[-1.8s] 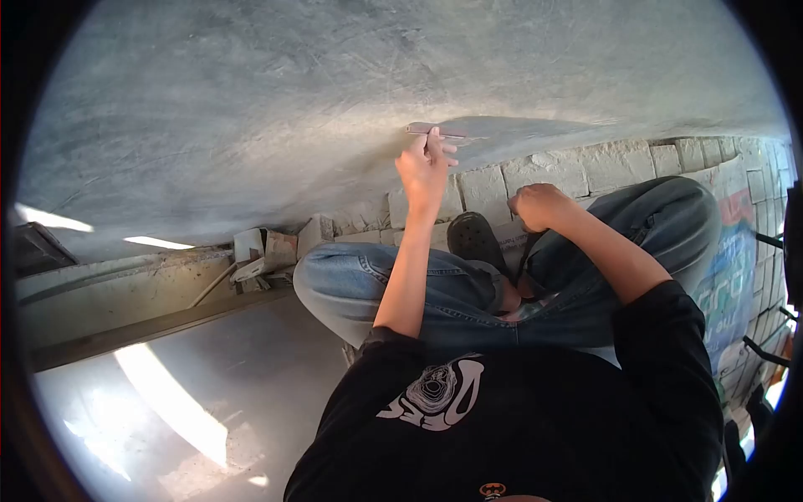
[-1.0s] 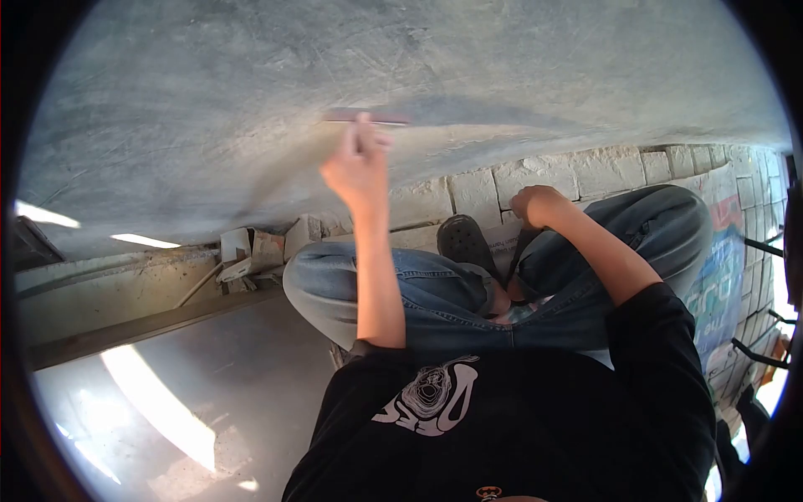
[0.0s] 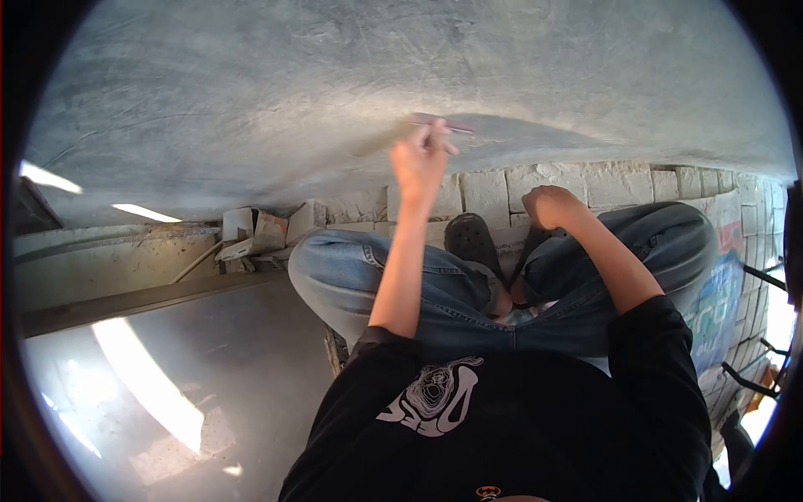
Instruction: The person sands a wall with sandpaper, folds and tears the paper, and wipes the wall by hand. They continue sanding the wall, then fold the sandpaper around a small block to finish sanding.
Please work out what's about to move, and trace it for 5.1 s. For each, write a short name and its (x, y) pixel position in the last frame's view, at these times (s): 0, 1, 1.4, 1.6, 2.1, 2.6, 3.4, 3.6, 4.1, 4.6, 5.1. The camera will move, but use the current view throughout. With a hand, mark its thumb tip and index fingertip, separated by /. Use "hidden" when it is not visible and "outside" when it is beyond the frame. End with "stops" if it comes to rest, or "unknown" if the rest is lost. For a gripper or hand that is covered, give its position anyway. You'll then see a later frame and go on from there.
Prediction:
brown sandpaper sheet: (443, 124) (436, 124) (402, 109) (455, 131) (441, 131) (447, 127) (467, 133) (468, 134) (500, 170) (506, 165) (507, 157)
small folded sandpaper scrap: hidden (525, 209) (540, 206) (527, 210) (523, 210) (524, 209) (531, 206) (530, 207) (518, 203) (518, 185) (517, 185)
left hand: (441, 122)/(446, 135) (435, 125)/(435, 134) (407, 112)/(409, 131) (458, 131)/(454, 144) (435, 132)/(435, 143) (447, 126)/(445, 141) (473, 136)/(468, 147) (471, 133)/(466, 146) (509, 178)/(502, 177) (512, 168)/(510, 165) (508, 161)/(509, 156)
right hand: (538, 221)/(537, 211) (530, 221)/(532, 212) (541, 219)/(544, 211) (533, 223)/(533, 214) (530, 227)/(530, 214) (530, 224)/(535, 215) (534, 222)/(539, 209) (531, 225)/(536, 210) (514, 207)/(519, 177) (515, 185)/(523, 171) (514, 182)/(529, 178)

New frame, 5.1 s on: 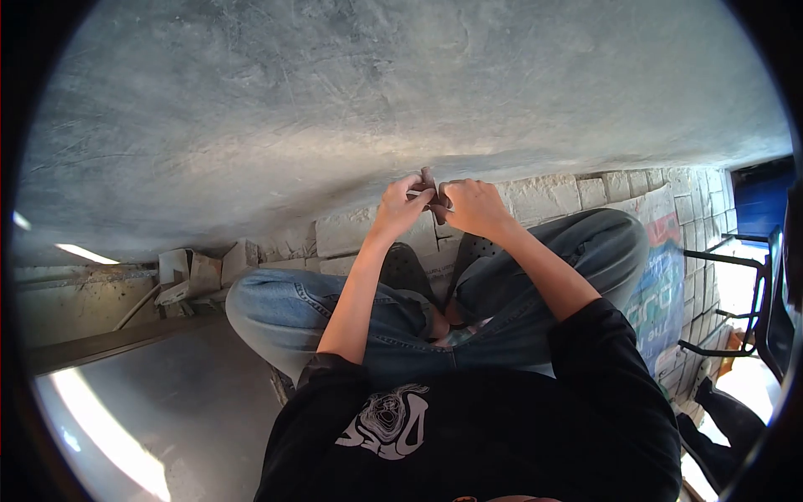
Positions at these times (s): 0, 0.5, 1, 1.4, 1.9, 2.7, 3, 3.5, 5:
brown sandpaper sheet: (428, 186) (433, 188) (434, 192) (434, 185) (433, 187) (432, 186) (431, 185) (433, 187) (660, 401)
left hand: (429, 190)/(431, 184) (433, 185)/(431, 179) (429, 185)/(430, 183) (426, 186)/(421, 181) (428, 189)/(421, 189) (424, 185)/(425, 184) (423, 183)/(418, 178) (424, 185)/(420, 179) (661, 402)/(665, 391)
right hand: (436, 209)/(451, 204) (436, 202)/(450, 196) (445, 202)/(459, 199) (451, 192)/(465, 194) (451, 190)/(461, 190) (448, 192)/(463, 192) (447, 191)/(462, 190) (449, 190)/(462, 189) (649, 410)/(650, 402)

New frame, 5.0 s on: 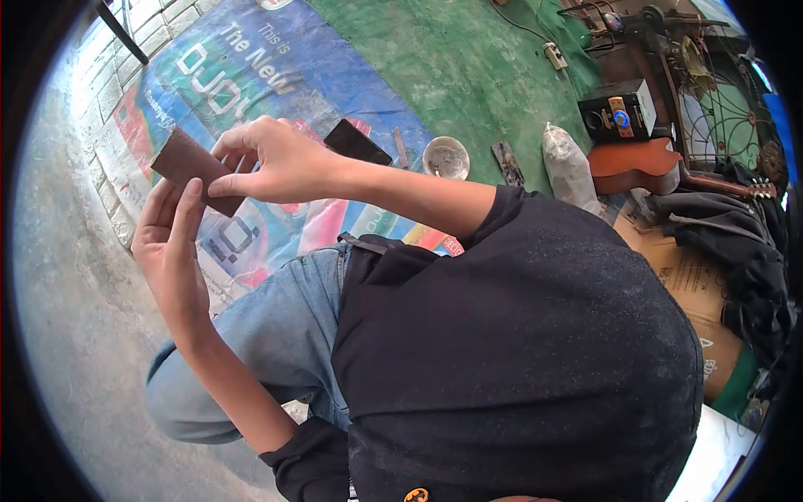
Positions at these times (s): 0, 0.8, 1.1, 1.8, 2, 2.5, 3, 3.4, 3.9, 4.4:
brown sandpaper sheet: (197, 171) (194, 187) (196, 190) (187, 192) (191, 202) (181, 187) (144, 207) (156, 240) (162, 235) (169, 231)
left hand: (191, 190)/(182, 169) (195, 204)/(190, 186) (195, 207)/(187, 183) (182, 210)/(175, 195) (178, 214)/(177, 199) (163, 225)/(161, 208) (147, 223)/(146, 205) (168, 234)/(165, 224) (165, 245)/(159, 242) (174, 241)/(167, 230)
right hand: (217, 193)/(217, 171) (218, 205)/(217, 182) (222, 205)/(218, 182) (210, 200)/(214, 178) (206, 195)/(214, 176) (201, 175)/(205, 170) (169, 255)/(147, 193) (165, 267)/(145, 256) (174, 233)/(165, 225) (178, 230)/(167, 226)

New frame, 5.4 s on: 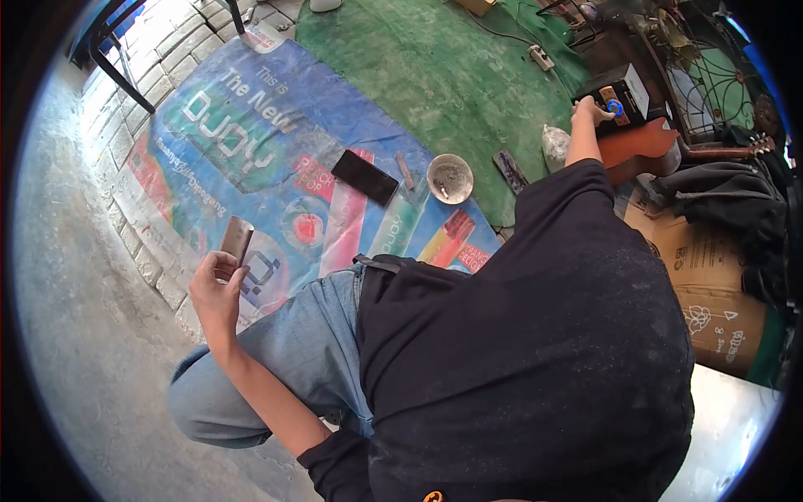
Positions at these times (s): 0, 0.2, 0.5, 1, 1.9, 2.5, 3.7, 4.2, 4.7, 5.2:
brown sandpaper sheet: (235, 242) (232, 240) (233, 240) (233, 258) (228, 262) (230, 260) (236, 256) (235, 248) stops
left hand: (240, 270)/(231, 264) (239, 267)/(230, 260) (240, 267)/(230, 262) (246, 267)/(238, 261) (241, 265)/(237, 258) (240, 262)/(238, 254) (234, 266)/(232, 255) (232, 259)/(232, 244) (235, 263)/(232, 252) (232, 254)/(226, 242)
right hand: (586, 100)/(612, 114) (549, 86)/(580, 90) (343, 112)/(335, 95) (253, 267)/(244, 261) (248, 250)/(248, 250) (248, 248)/(251, 249) (256, 247)/(247, 248) (248, 240)/(243, 234) (250, 248)/(251, 241) (244, 242)/(247, 233)

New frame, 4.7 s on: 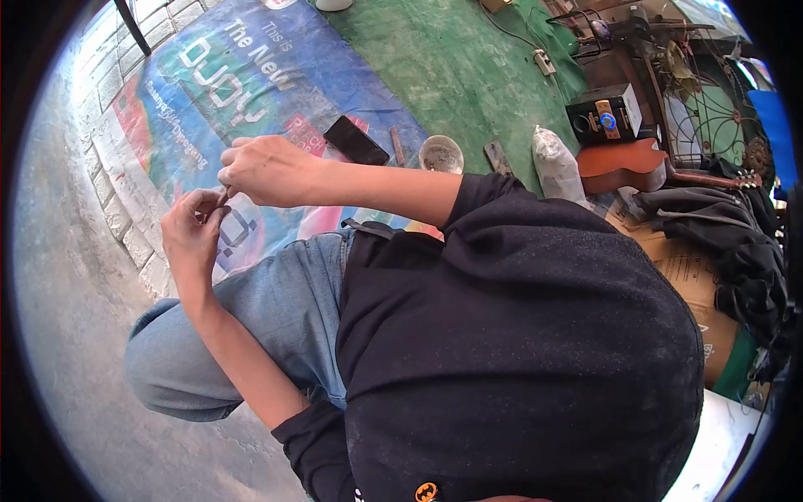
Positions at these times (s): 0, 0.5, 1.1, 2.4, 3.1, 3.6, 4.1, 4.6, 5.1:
brown sandpaper sheet: (222, 197) (218, 191) (216, 193) (178, 497) outside outside outside outside outside
left hand: (218, 208)/(216, 195) (217, 197)/(213, 182) (215, 199)/(212, 189) (175, 488)/(179, 460) outside outside outside outside outside
right hand: (238, 192)/(240, 185) (233, 184)/(238, 174) (230, 186)/(232, 175) (175, 475)/(173, 457) outside outside outside outside outside

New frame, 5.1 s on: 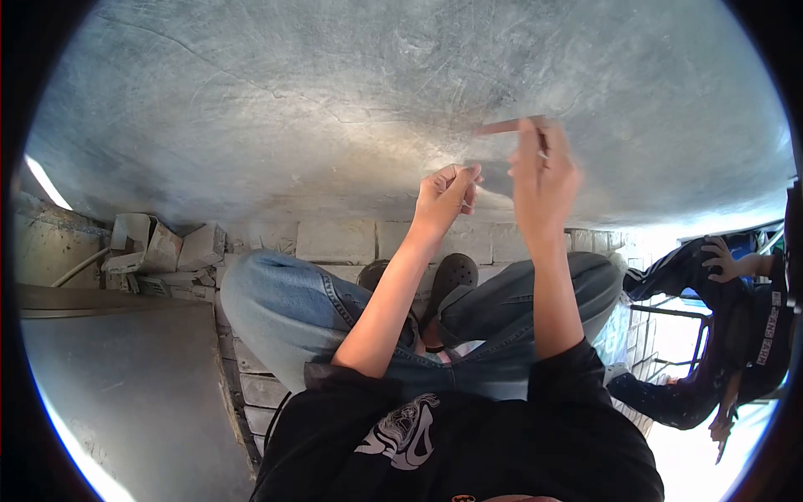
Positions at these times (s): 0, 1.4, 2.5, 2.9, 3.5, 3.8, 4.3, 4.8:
brown sandpaper sheet: (509, 125) (449, 162) (406, 151) (371, 128) (416, 163) (446, 197) (459, 199) (453, 179)
left hand: (475, 163)/(477, 184) (451, 157)/(450, 173) (411, 145)/(406, 157) (375, 123)/(374, 136) (423, 162)/(415, 172) (457, 194)/(446, 203) (467, 197)/(457, 207) (454, 168)/(437, 197)
right hand: (516, 128)/(517, 137) (476, 196)/(463, 191) (459, 211)/(451, 210) (462, 214)/(455, 216) (438, 220)/(431, 225) (463, 209)/(451, 210) (468, 208)/(456, 211) (479, 206)/(460, 205)

